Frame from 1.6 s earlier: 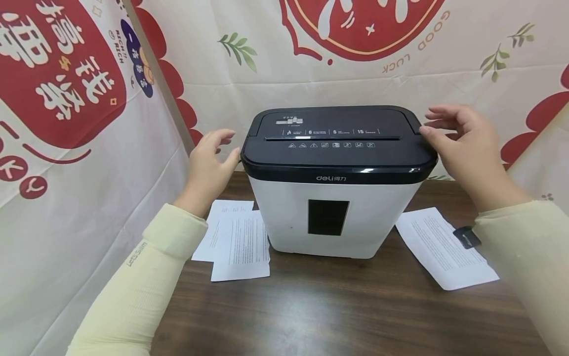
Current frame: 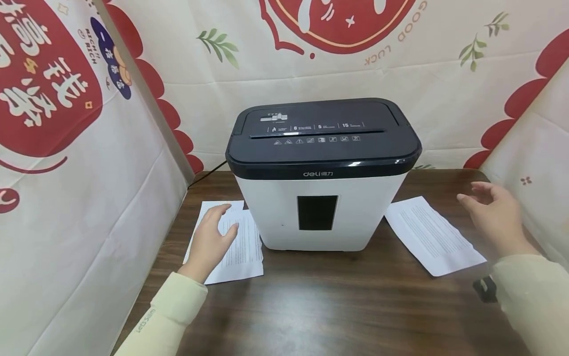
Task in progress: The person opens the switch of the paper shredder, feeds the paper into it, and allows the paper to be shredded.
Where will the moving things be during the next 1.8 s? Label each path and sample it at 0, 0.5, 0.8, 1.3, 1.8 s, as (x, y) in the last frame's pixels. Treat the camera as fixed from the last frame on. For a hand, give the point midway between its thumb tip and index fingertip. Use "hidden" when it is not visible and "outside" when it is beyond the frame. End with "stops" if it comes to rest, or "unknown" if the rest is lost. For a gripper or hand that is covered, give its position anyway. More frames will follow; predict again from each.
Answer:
left hand: (242, 215) (250, 230) (254, 238) (265, 248) (281, 258)
right hand: (476, 189) (487, 210) (490, 223) (491, 238) (488, 247)

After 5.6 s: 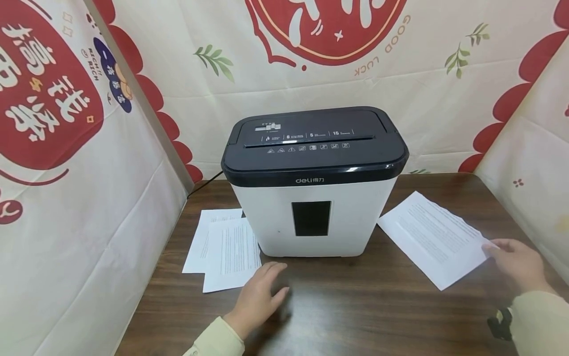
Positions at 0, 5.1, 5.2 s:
printed paper sheet with a torn edge: (435, 238) (428, 218) (417, 216)
left hand: (297, 276) (311, 222) (313, 221)
right hand: (503, 244) (511, 196) (505, 195)

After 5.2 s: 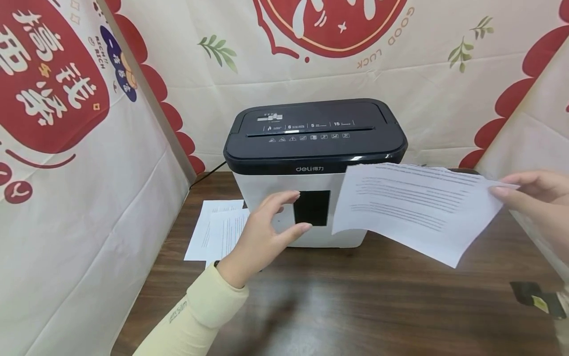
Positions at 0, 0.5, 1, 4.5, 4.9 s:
printed paper sheet with a torn edge: (415, 208) (383, 203) (357, 206) (313, 91) (310, 84)
left hand: (313, 210) (312, 200) (303, 191) (255, 99) (254, 93)
right hand: (502, 187) (461, 183) (435, 181) (396, 43) (391, 36)

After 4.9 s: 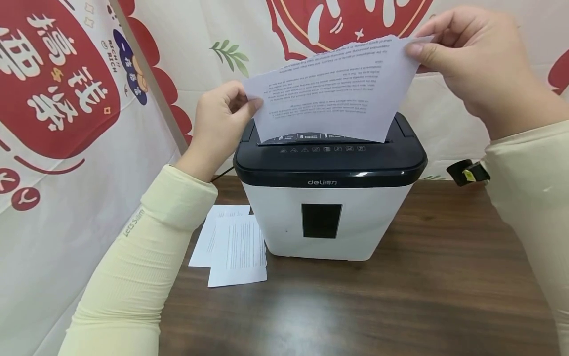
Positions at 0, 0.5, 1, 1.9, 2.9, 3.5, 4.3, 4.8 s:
printed paper sheet with a torn edge: (329, 93) (329, 98) (329, 96) (330, 105) (330, 109) (330, 112) (331, 115) (329, 118)
left hand: (270, 102) (273, 104) (273, 105) (273, 112) (272, 118) (274, 121) stops
right hand: (417, 45) (415, 54) (414, 50) (416, 67) unknown

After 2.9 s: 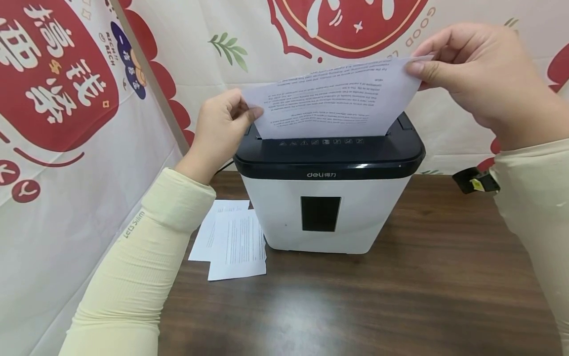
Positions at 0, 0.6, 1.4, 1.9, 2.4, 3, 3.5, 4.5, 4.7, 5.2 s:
printed paper sheet with a torn edge: (329, 102) (330, 104) (330, 107) (328, 110) (327, 112) (326, 118) (325, 127) hidden hidden hidden
left hand: (271, 111) (273, 114) (275, 115) (275, 118) (274, 122) (273, 130) (275, 133) (272, 132) (269, 130) (259, 131)

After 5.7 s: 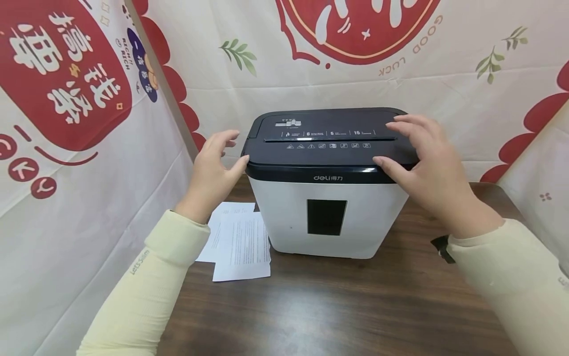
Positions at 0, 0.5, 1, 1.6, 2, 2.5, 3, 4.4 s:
left hand: (252, 144) (241, 156) (232, 175) (224, 202) (223, 214) (224, 226) (230, 235) (232, 239)
right hand: (392, 144) (384, 159) (374, 174) (356, 199) (344, 214) (331, 222) (325, 230) (310, 246)

